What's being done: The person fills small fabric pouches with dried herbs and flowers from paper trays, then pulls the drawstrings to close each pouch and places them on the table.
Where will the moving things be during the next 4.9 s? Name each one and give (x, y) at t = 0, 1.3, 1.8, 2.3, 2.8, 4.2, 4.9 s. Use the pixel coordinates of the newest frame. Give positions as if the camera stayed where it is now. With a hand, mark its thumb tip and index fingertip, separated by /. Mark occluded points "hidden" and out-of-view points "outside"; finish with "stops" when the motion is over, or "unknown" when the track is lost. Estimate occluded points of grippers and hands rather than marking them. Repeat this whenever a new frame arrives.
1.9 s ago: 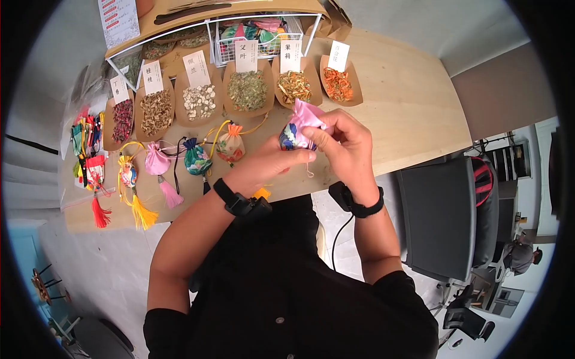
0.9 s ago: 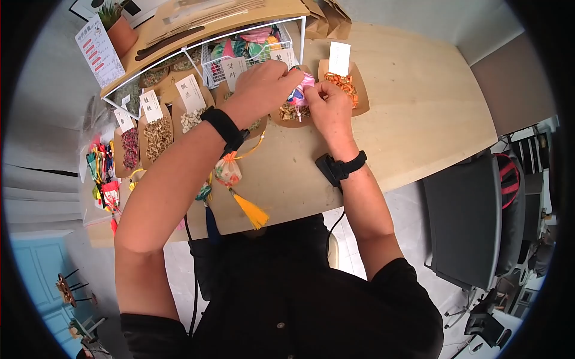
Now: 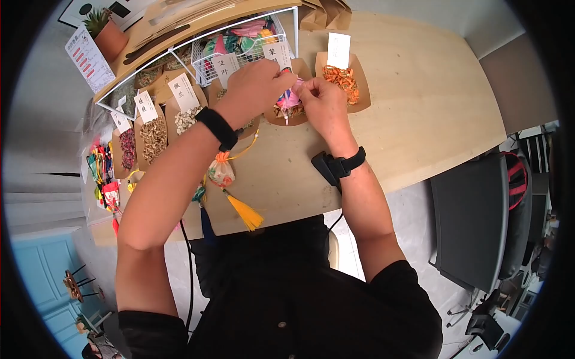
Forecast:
pink pouch with blue floral pattern: (289, 95) (282, 98) (284, 98) (279, 89) (282, 86) (291, 86) (292, 89)
left hand: (291, 74)/(271, 85) (291, 73)/(271, 80) (289, 68)/(269, 80) (265, 64)/(247, 80) (273, 64)/(256, 74) (299, 56)/(280, 72) (299, 64)/(280, 80)
right hand: (298, 86)/(302, 91) (291, 85)/(294, 94) (294, 85)/(297, 96) (297, 83)/(298, 94) (290, 85)/(286, 86) (302, 82)/(297, 93) (300, 83)/(302, 99)

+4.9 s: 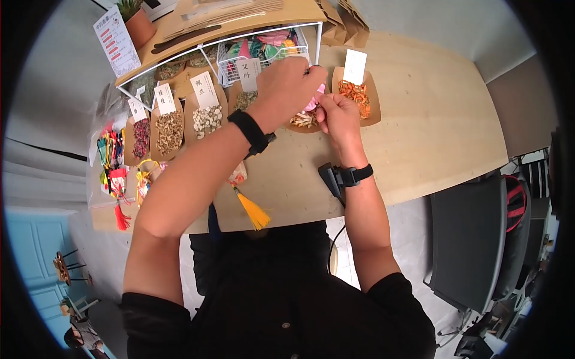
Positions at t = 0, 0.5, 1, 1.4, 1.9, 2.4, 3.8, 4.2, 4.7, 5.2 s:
pink pouch with blue floral pattern: (314, 97) (306, 90) (240, 113) (210, 130) (88, 170) (115, 178) (114, 184) stops
orange floral pouch with yellow tassel: (238, 175) (238, 175) (238, 175) (238, 175) (238, 175) (238, 175) (235, 169) (244, 189) (240, 190) (236, 195)
left hand: (321, 75)/(301, 89) (300, 66)/(299, 88) (208, 103)/(228, 91) (168, 121)/(200, 91) (82, 183)/(93, 191) (110, 187)/(119, 194) (170, 199)/(163, 192) (229, 185)/(225, 185) (228, 195)/(225, 197) (220, 194)/(217, 201)
right hand: (319, 93)/(319, 108) (321, 89)/(319, 103) (288, 125)/(283, 107) (295, 122)/(289, 114) (292, 118)/(287, 117) (301, 135)/(296, 136) (231, 172)/(236, 150) (241, 194)/(235, 181) (238, 196)/(236, 186) (239, 198)/(236, 196)

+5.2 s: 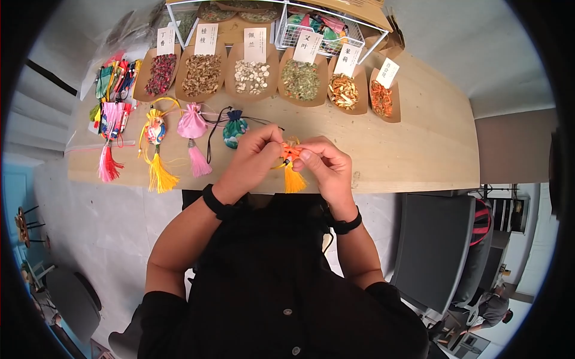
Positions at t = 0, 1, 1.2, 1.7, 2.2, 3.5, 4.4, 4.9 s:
orange floral pouch with yellow tassel: (290, 152) (299, 157) (298, 157) (303, 158) (299, 155) (306, 129) (299, 73) (305, 71)
left hand: (279, 146)/(275, 152) (294, 165)/(286, 158) (293, 162)/(283, 161) (293, 160)/(280, 164) (286, 154)/(271, 158) (290, 122)/(284, 136) (299, 91)/(278, 99) (304, 69)/(287, 76)
right hand: (303, 153)/(298, 151) (308, 156)/(306, 155) (308, 156)/(309, 156) (309, 158)/(316, 151) (306, 161)/(313, 154) (309, 143)/(310, 137) (315, 76)/(313, 77) (319, 75)/(317, 77)

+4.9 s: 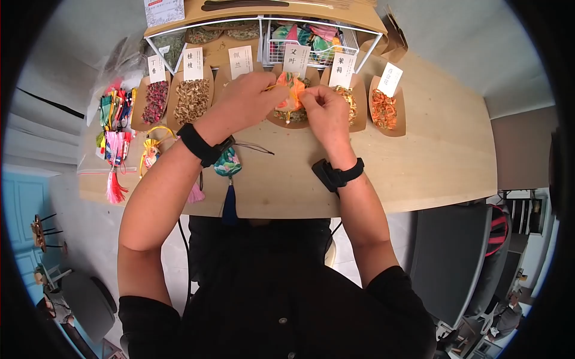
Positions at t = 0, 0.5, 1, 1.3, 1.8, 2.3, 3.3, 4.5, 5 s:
orange floral pouch with yellow tassel: (289, 92) (293, 95) (295, 96) (298, 96) (302, 98) (301, 98) (275, 83) (279, 84) (286, 90)
left hand: (284, 92)/(269, 99) (298, 75)/(282, 85) (303, 72)/(281, 84) (307, 70)/(282, 80) (311, 74)/(287, 86) (309, 76)/(294, 88) (263, 54)/(258, 82) (266, 60)/(263, 85) (283, 62)/(273, 86)
right hand: (304, 94)/(304, 96) (301, 93)/(300, 95) (304, 95)/(305, 98) (306, 95)/(307, 99) (311, 94)/(310, 98) (309, 94)/(308, 98) (297, 105)/(292, 94) (298, 110)/(292, 104) (322, 94)/(315, 87)

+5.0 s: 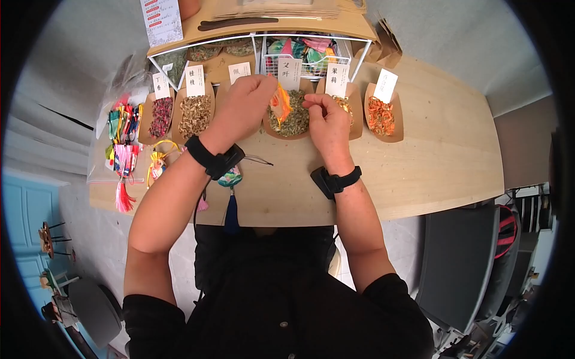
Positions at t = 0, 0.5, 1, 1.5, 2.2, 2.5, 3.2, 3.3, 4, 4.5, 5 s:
orange floral pouch with yellow tassel: (279, 103) (289, 100) (275, 116) (182, 166) (125, 151) (119, 160) stops
teal pouch with navy tassel: (230, 175) (230, 175) (230, 175) (230, 175) (230, 175) (230, 175) (227, 170) (229, 170) (261, 175) (260, 177) (261, 182)
left hand: (273, 77)/(267, 100) (282, 80)/(277, 97) (255, 130)/(262, 131) (154, 177)/(168, 183) (117, 160)/(121, 169) (112, 162)/(101, 162) (117, 149)/(108, 146) (126, 160)/(119, 154) (248, 177)/(241, 177) (250, 192)/(241, 191) (251, 192)/(244, 194)
right hand: (315, 105)/(308, 98) (315, 101)/(311, 97) (290, 113)/(286, 112) (194, 164)/(194, 153) (264, 179)/(261, 176) (268, 178)/(266, 177) (221, 170)/(226, 148) (223, 170)/(227, 148) (263, 185)/(263, 180) (261, 188)/(263, 177) (261, 194)/(263, 191)

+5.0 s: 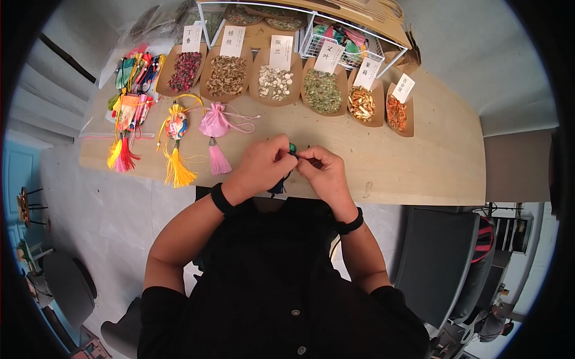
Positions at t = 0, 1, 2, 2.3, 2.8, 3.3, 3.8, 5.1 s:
teal pouch with navy tassel: (292, 151) (300, 151) (301, 148) (299, 150) (299, 154) (301, 144) (293, 132) (277, 65)
left hand: (289, 157)/(281, 158) (295, 161)/(282, 158) (287, 150)/(274, 151) (286, 153)/(273, 150) (292, 140)/(285, 139) (293, 134)/(286, 137) (292, 157)/(293, 145) (278, 62)/(261, 70)
right hand: (295, 162)/(297, 159) (311, 156)/(315, 158) (316, 155)/(318, 148) (314, 155)/(316, 148) (318, 155)/(324, 144) (290, 159)/(298, 145) (299, 139)/(307, 132) (285, 71)/(283, 75)

